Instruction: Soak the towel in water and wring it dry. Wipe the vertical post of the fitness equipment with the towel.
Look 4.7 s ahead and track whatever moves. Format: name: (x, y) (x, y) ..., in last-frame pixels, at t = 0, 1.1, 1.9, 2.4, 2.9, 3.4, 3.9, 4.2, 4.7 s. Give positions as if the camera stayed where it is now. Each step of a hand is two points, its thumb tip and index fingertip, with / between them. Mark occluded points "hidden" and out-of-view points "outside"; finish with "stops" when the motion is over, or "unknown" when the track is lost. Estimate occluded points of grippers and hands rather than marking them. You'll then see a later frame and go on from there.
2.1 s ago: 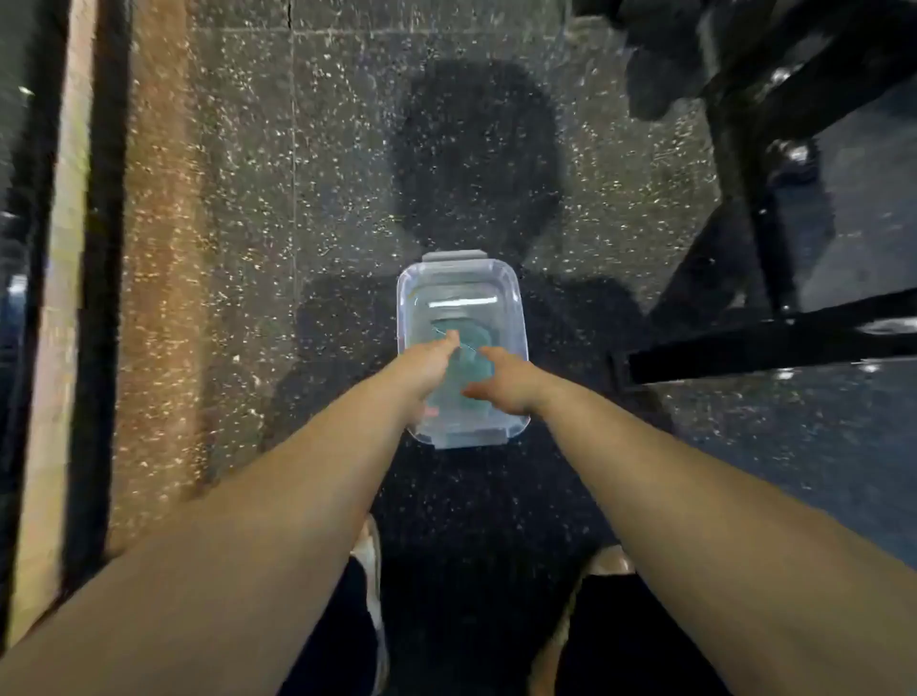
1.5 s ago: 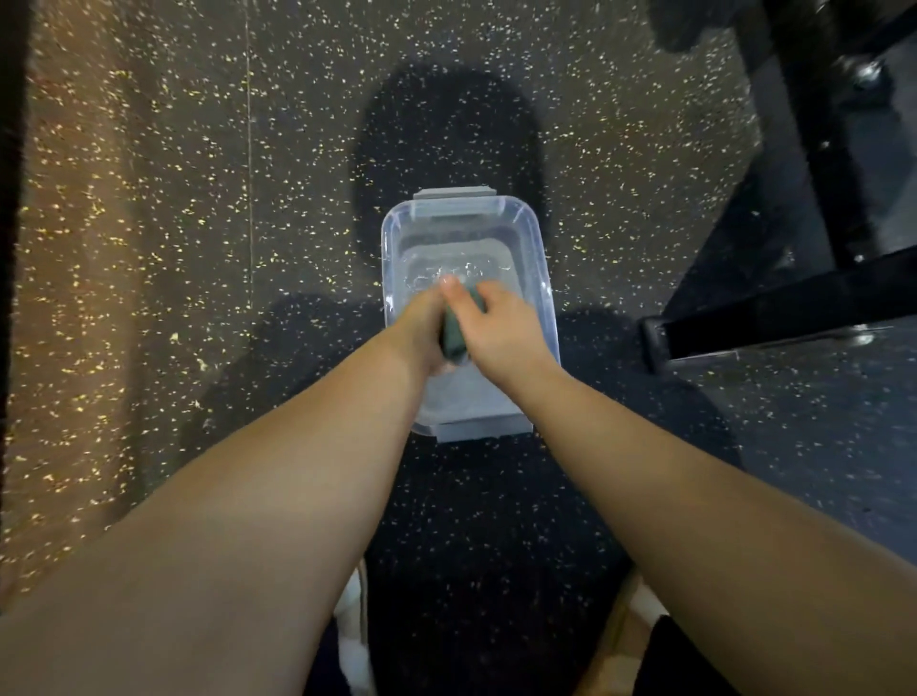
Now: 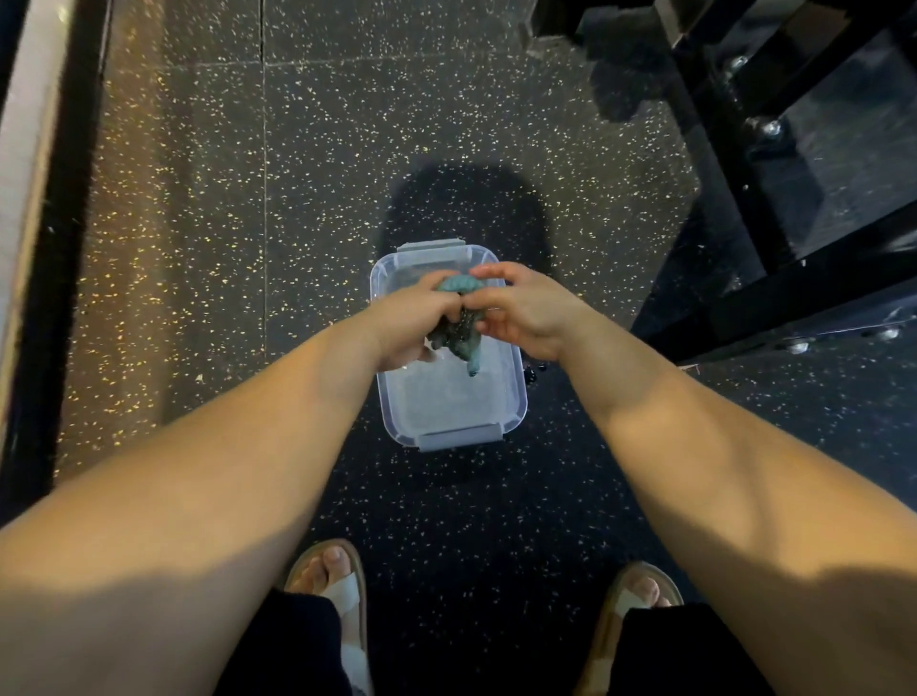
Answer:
teal cleaning towel: (460, 319) hidden hidden (458, 315) (548, 207) (678, 204) (706, 193) (744, 189) (881, 273)
left hand: (460, 316)/(478, 289) (435, 351)/(440, 352) (447, 343)/(445, 342) (473, 334)/(464, 309) (529, 122)/(537, 161) (687, 117)/(661, 146) (733, 77)/(672, 118) (832, 44)/(748, 93) (916, 131)/outside
right hand: (461, 301)/(466, 274) (467, 355)/(455, 350) (455, 396)/(467, 368) (452, 312)/(448, 311) (603, 193)/(584, 206) (712, 153)/(713, 134) (772, 138)/(772, 192) (801, 162)/(786, 186) outside

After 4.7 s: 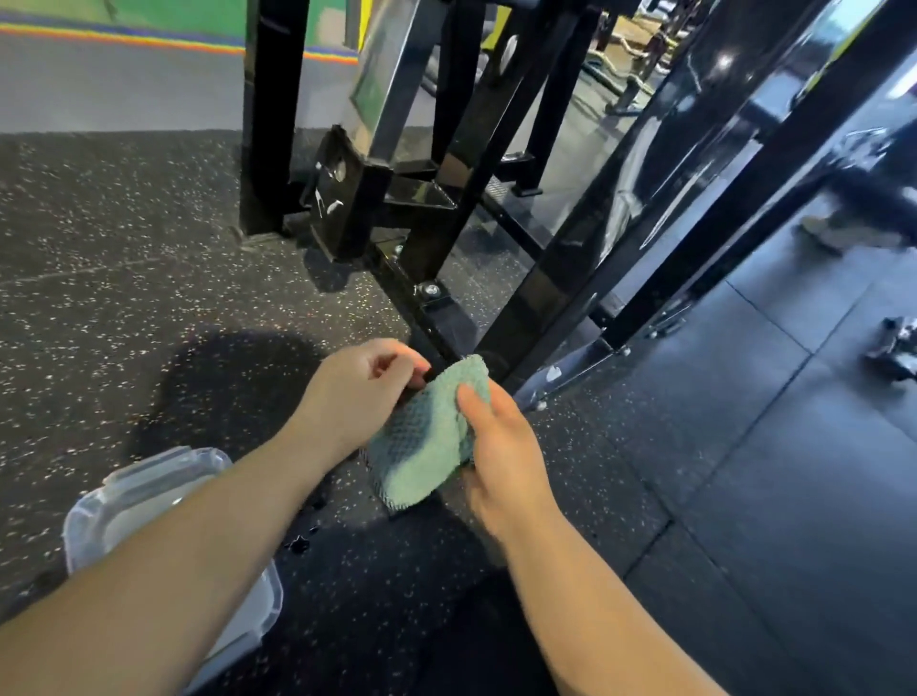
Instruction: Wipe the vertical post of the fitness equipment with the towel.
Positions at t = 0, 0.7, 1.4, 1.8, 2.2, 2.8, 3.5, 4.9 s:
teal cleaning towel: (427, 433) (622, 248) (651, 249) (660, 230) (696, 198) (803, 79) (738, 116) (674, 188)
left hand: (408, 356)/(431, 370) (552, 219)/(568, 234) (575, 218)/(585, 243) (568, 223)/(571, 255) (579, 214)/(594, 228) (543, 197)/(580, 217) (524, 194)/(548, 230) (498, 254)/(517, 283)
right hand: (455, 388)/(448, 371) (604, 248)/(673, 202) (626, 254)/(702, 214) (652, 232)/(719, 202) (661, 194)/(748, 138) (678, 93)/(692, 45) (634, 185)/(617, 138) (605, 215)/(599, 158)

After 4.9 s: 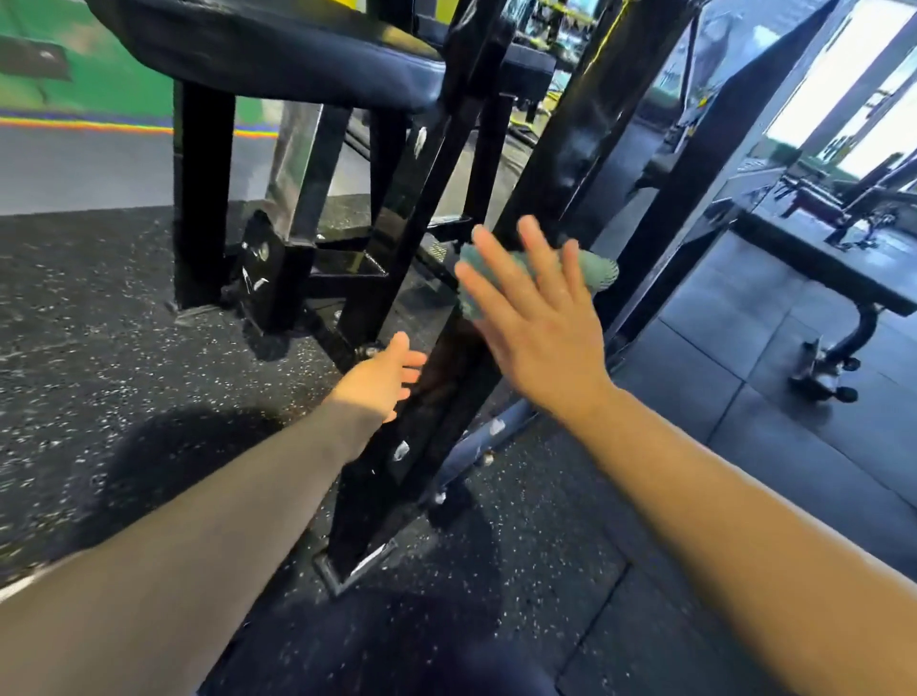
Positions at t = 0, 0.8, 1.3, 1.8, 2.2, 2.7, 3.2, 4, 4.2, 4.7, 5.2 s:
teal cleaning towel: (537, 276) (531, 321) (575, 251) (547, 289) (478, 387) (463, 412) (414, 483) (401, 487) (408, 467) (448, 419) (454, 412)
left hand: (400, 335)/(426, 357) (455, 275)/(470, 304) (451, 276)/(459, 303) (418, 324)/(450, 348) (395, 376)/(429, 383) (384, 410)/(414, 417) (376, 422)/(406, 425) (364, 442)/(390, 443) (363, 434)/(392, 441) (352, 425)/(385, 444) (356, 430)/(379, 457)
right hand: (485, 300)/(470, 253) (542, 315)/(570, 297) (573, 243)/(625, 214) (527, 290)/(583, 268) (512, 364)/(508, 372) (475, 398)/(476, 393) (446, 440)/(436, 447) (446, 429)/(424, 438) (441, 436)/(437, 431) (416, 433)/(415, 394) (411, 429)/(382, 384)

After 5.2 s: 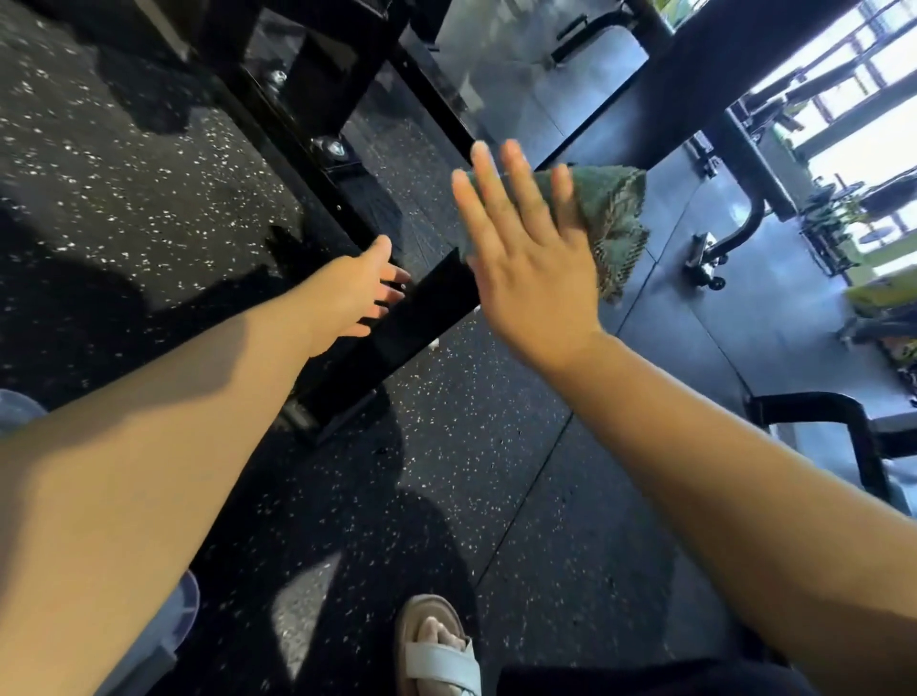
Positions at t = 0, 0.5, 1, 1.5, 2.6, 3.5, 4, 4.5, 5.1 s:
teal cleaning towel: (576, 222) (604, 208) (541, 221) (444, 311) (342, 392) (395, 371) (363, 378) (367, 386) (489, 285)
left hand: (385, 241)/(413, 282) (409, 222)/(434, 265) (416, 234)/(431, 264) (341, 280)/(365, 308) (331, 320)/(345, 341) (407, 297)/(427, 314) (379, 322)/(379, 308) (379, 334)/(381, 318) (472, 265)/(504, 284)
right hand: (492, 243)/(469, 165) (517, 225)/(507, 154) (498, 251)/(497, 189) (425, 344)/(391, 288) (322, 431)/(286, 405) (397, 380)/(415, 348) (382, 363)/(364, 364) (389, 365)/(369, 366) (490, 277)/(478, 282)

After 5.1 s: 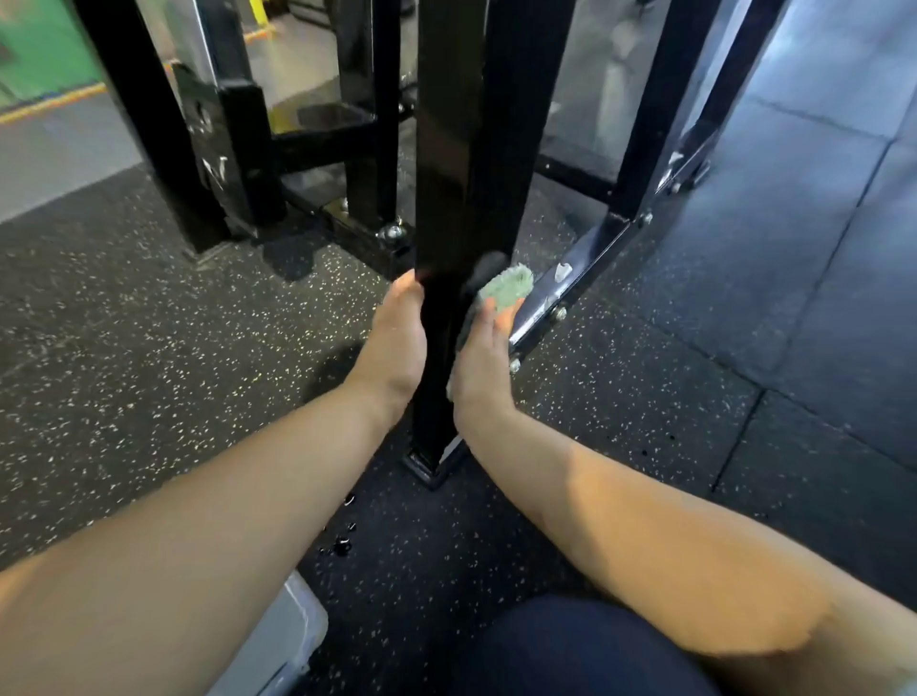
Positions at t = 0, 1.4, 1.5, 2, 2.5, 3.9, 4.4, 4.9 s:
left hand: (429, 290)/(469, 295) outside outside unknown

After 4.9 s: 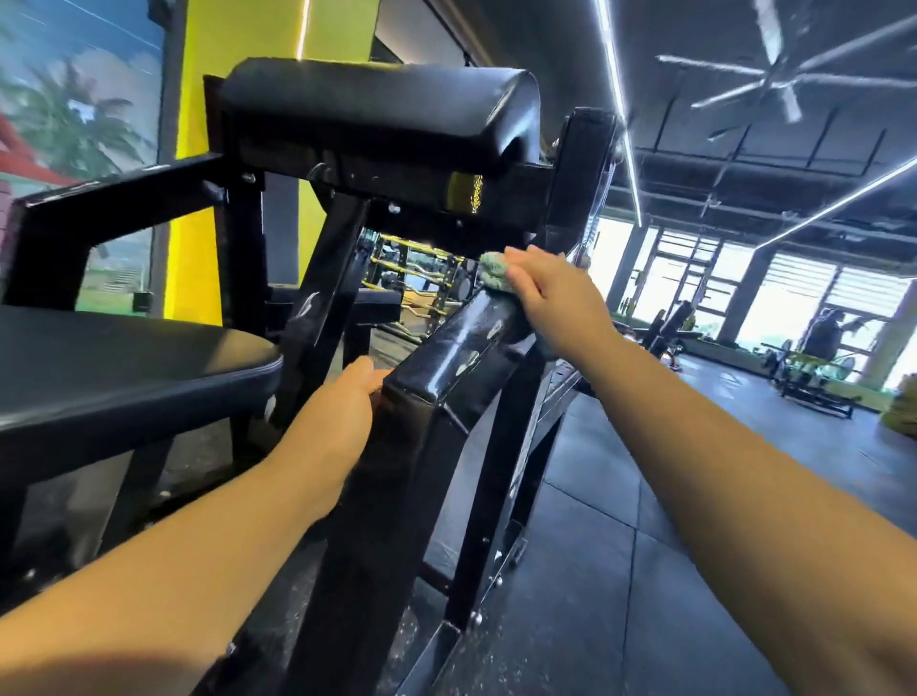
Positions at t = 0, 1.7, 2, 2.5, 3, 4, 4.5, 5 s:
teal cleaning towel: (500, 274) (437, 335) (505, 269) (530, 244) (485, 287) (560, 295) (458, 395) (402, 424)
left hand: (355, 367)/(400, 370) (349, 431)/(377, 452) (370, 348)/(391, 373) (408, 301)/(422, 333) (375, 349)/(399, 392) (449, 270)/(457, 300) (387, 325)/(420, 346) (267, 495)/(330, 515)
right hand: (510, 264)/(493, 258) (447, 334)/(434, 315) (506, 263)/(495, 258) (529, 236)/(512, 239) (500, 281)/(487, 260) (541, 298)/(531, 297) (443, 431)/(491, 377) (374, 448)/(376, 387)

